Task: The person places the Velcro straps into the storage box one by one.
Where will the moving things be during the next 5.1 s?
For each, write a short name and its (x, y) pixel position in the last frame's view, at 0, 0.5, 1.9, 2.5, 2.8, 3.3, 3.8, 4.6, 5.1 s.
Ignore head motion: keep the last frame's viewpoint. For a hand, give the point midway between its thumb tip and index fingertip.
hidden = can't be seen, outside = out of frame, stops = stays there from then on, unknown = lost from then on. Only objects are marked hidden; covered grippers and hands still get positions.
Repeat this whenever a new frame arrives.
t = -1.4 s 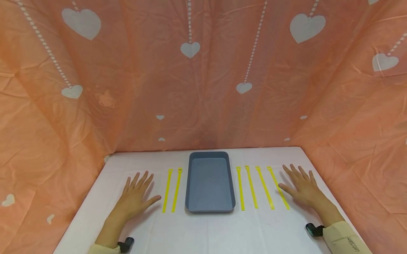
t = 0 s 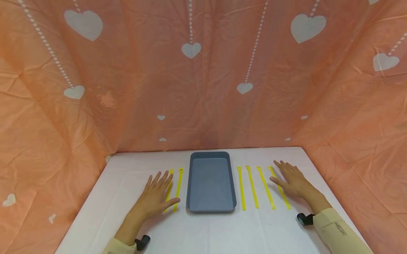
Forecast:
left hand: (173, 187) (179, 188) (191, 193) (194, 193) unknown

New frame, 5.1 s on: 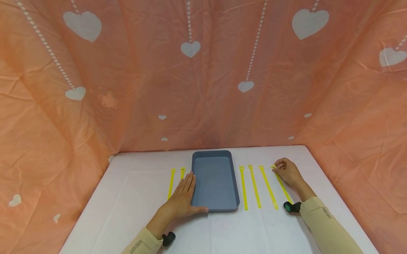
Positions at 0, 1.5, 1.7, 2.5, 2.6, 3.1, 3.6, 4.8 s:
yellow Velcro strap: (282, 187) (282, 181) (281, 180) (279, 172) (279, 171) (272, 168) (257, 166) (227, 169)
right hand: (272, 168) (274, 161) (273, 159) (272, 153) (272, 152) (265, 149) (254, 148) (227, 151)

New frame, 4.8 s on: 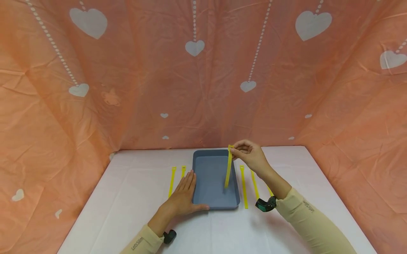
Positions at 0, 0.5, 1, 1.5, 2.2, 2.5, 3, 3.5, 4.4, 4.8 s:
yellow Velcro strap: (229, 167) (216, 173) (209, 175) (205, 178) (201, 180) (199, 180) (199, 181) stops
right hand: (229, 150) (217, 156) (208, 158) (204, 159) (200, 159) (199, 161) (197, 162) (197, 165) (198, 165) (201, 164)

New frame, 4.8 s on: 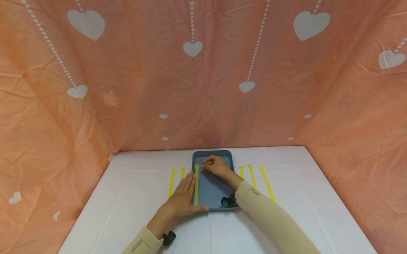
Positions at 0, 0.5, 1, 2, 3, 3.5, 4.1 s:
right hand: (200, 165) (207, 162) (215, 162) (241, 161) (259, 161) (261, 165) (261, 167)

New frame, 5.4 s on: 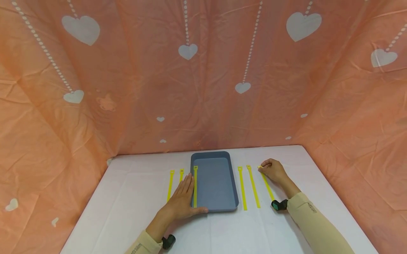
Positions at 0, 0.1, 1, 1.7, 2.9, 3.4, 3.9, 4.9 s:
yellow Velcro strap: (268, 186) (268, 186) (269, 186) (268, 185) (265, 174) (262, 164) (253, 162) (228, 168)
right hand: (258, 169) (259, 169) (261, 167) (262, 163) (260, 152) (259, 148) (252, 146) (228, 151)

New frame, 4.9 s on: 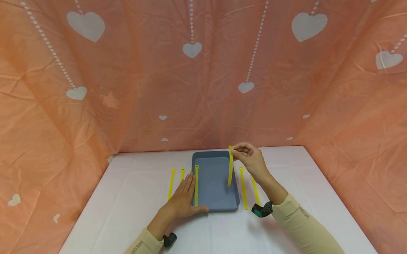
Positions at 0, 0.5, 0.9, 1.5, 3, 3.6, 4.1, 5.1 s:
yellow Velcro strap: (231, 167) (219, 173) (213, 177) (210, 175) (204, 183) stops
right hand: (230, 151) (218, 157) (212, 159) (210, 156) (202, 164) stops

